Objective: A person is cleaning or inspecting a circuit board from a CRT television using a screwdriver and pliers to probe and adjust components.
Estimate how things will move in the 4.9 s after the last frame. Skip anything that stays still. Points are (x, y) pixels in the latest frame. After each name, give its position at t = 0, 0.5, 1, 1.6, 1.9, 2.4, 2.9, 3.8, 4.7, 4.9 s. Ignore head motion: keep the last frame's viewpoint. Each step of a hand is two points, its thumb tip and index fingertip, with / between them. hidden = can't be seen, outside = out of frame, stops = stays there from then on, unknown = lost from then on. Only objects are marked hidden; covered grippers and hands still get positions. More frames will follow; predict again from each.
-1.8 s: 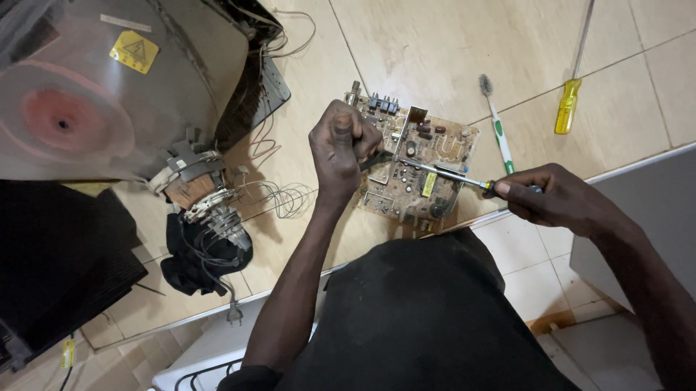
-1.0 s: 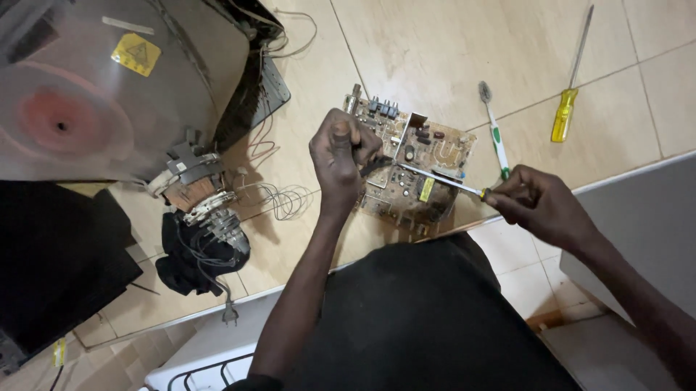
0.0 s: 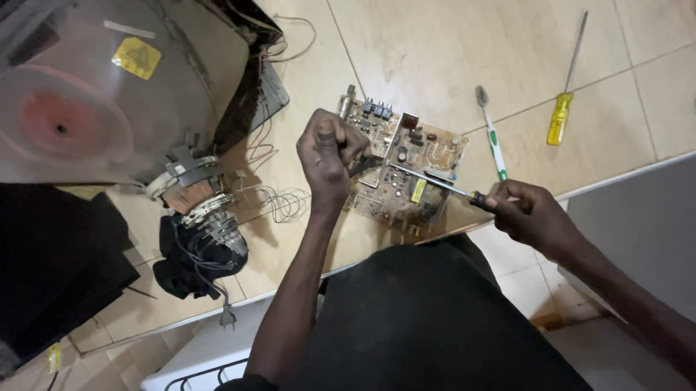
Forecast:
black needle-nose pliers: (363, 165) (362, 163) (354, 164) (333, 168) (333, 169) (347, 170) (351, 163) hidden hidden hidden
left hand: (327, 119)/(342, 138) (309, 120)/(333, 141) (315, 123)/(331, 137) (296, 131)/(320, 141) (306, 134)/(329, 141) (345, 169)/(329, 169) (342, 157)/(346, 138) (344, 133)/(357, 130) (374, 137)/(376, 137) (363, 138)/(367, 139)
right hand: (484, 201)/(496, 215) (475, 214)/(490, 200) (492, 206)/(491, 208) (480, 217)/(492, 188) (494, 221)/(499, 203) (481, 218)/(493, 199) stops

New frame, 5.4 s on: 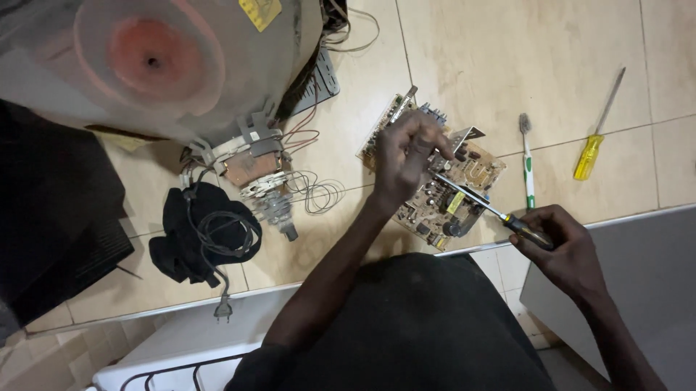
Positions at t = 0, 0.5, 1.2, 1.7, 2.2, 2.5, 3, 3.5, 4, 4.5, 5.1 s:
black needle-nose pliers: (427, 163) (428, 162) (431, 171) (436, 178) (438, 185) (438, 182) (437, 182) (440, 181) (436, 181) (433, 176) (426, 178)
left hand: (429, 127)/(444, 149) (414, 123)/(443, 148) (415, 125)/(444, 152) (428, 133)/(448, 154) (431, 134)/(448, 154) (434, 134)/(450, 156) (432, 133)/(448, 155) (434, 133)/(449, 154) (430, 133)/(443, 155) (424, 130)/(438, 150) (418, 138)/(435, 156)
right hand: (511, 240)/(525, 224) (515, 240)/(518, 225) (514, 239)/(521, 235) (526, 251)/(536, 251) (549, 241)/(537, 244) (545, 240)/(531, 245) (547, 239)/(529, 245) (526, 247)/(533, 235) (541, 240)/(554, 235) (532, 242)/(550, 228) (536, 238)/(544, 212)

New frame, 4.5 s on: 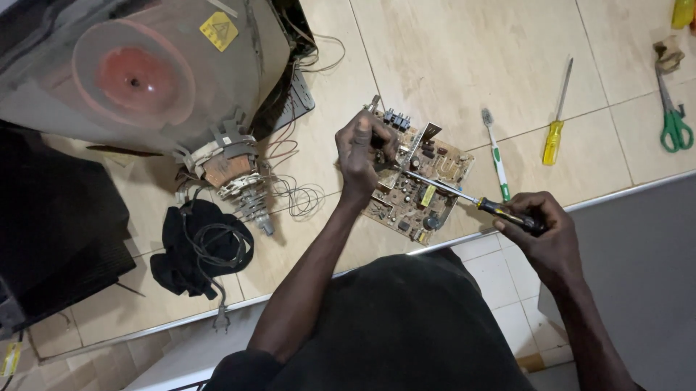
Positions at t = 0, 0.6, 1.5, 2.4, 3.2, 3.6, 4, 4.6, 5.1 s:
black needle-nose pliers: (383, 162) (379, 166) (376, 165) (372, 164) stops
left hand: (367, 121)/(386, 140) (365, 130)/(387, 146) (366, 136)/(387, 152) (364, 135)/(384, 151) (356, 131)/(378, 146) stops
right hand: (497, 223)/(512, 208) (500, 219)/(508, 195) (510, 200)/(496, 205) (494, 218)/(500, 203) (499, 210)/(500, 202) (502, 207)/(497, 203) (504, 205)/(498, 200) (520, 202)/(508, 203) (512, 201)/(502, 215)

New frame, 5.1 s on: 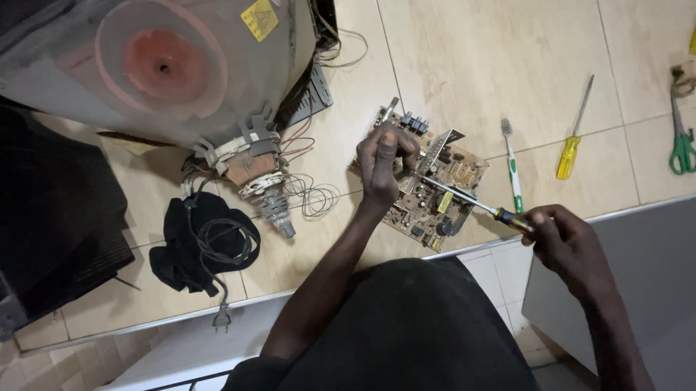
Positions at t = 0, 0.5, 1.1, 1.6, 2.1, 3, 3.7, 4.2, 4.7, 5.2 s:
black and yellow screwdriver: (490, 212) (494, 207) (494, 209) (495, 208) (499, 201) (492, 204) (501, 208) (542, 174) (538, 160) (550, 160)
black needle-nose pliers: (402, 171) (404, 172) (404, 171) (402, 170) (399, 169) (396, 168) (393, 168) (390, 166) (442, 65) (435, 69)
left hand: (392, 135)/(410, 153) (392, 136)/(411, 152) (390, 135)/(407, 152) (388, 134)/(406, 152) (382, 130)/(402, 148) (376, 129)/(397, 147) (368, 131)/(388, 147) (355, 130)/(379, 144) (405, 2)/(431, 27) (392, 6)/(417, 27)
right hand: (536, 213)/(523, 227) (520, 227)/(529, 211) (516, 218)/(510, 214) (514, 228)/(522, 215) (521, 228)/(549, 206) (523, 230)/(534, 217) (543, 217)/(540, 215) (567, 199)/(574, 200) (553, 185)/(562, 188) (571, 186)/(573, 186)

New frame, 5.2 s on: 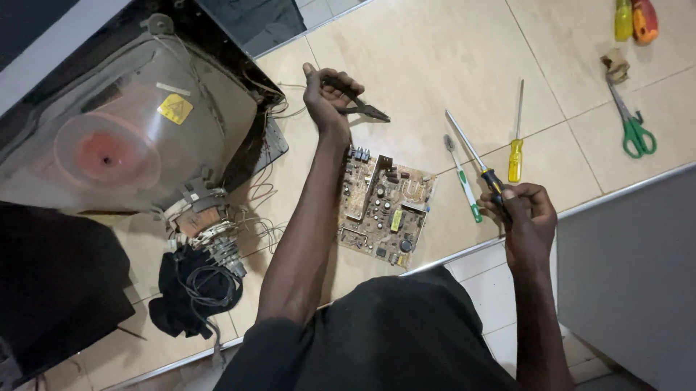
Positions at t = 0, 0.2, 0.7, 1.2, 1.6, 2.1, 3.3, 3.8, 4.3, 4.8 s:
black and yellow screwdriver: (483, 169) (483, 169) (511, 174) (442, 195) (413, 203) (427, 210) (488, 174) (455, 188) (441, 195) (451, 175)
black needle-nose pliers: (360, 106) (362, 108) (364, 106) (318, 128) (309, 141) (305, 146) (330, 127) stops
left hand: (307, 65)/(336, 76) (309, 71)/(341, 72) (342, 105)/(333, 71) (295, 135)/(269, 101) (288, 152)/(260, 116) (286, 157)/(258, 122) (300, 114)/(297, 102) stops
right hand: (507, 191)/(510, 191) (509, 187)/(516, 188) (568, 169)/(568, 172) (479, 179)/(489, 179) (426, 215)/(436, 198) (457, 213)/(472, 202) (550, 162)/(557, 169) (508, 165)/(523, 171) (484, 173)/(501, 176) (502, 166)/(513, 169)

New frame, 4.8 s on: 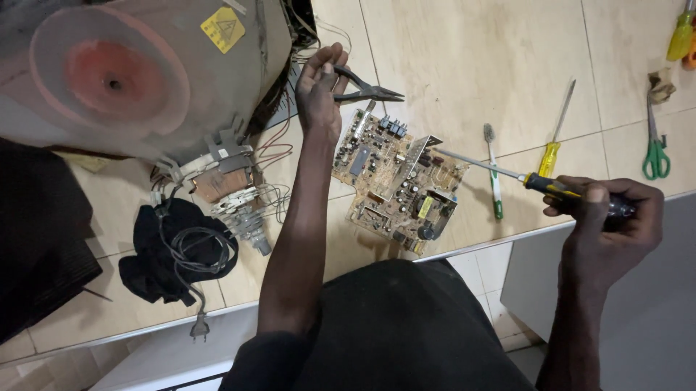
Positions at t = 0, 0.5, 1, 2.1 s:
black and yellow screwdriver: (527, 179) (542, 171) (542, 163) (497, 184)
black needle-nose pliers: (364, 91) (367, 92) (375, 92) (375, 101)
left hand: (331, 67)/(330, 51) (342, 77)/(343, 66) (349, 90)/(353, 78) (397, 198)/(399, 189)
right hand: (599, 183)/(604, 187) (612, 172)/(612, 176) (605, 162)/(601, 171) (510, 207)/(529, 197)

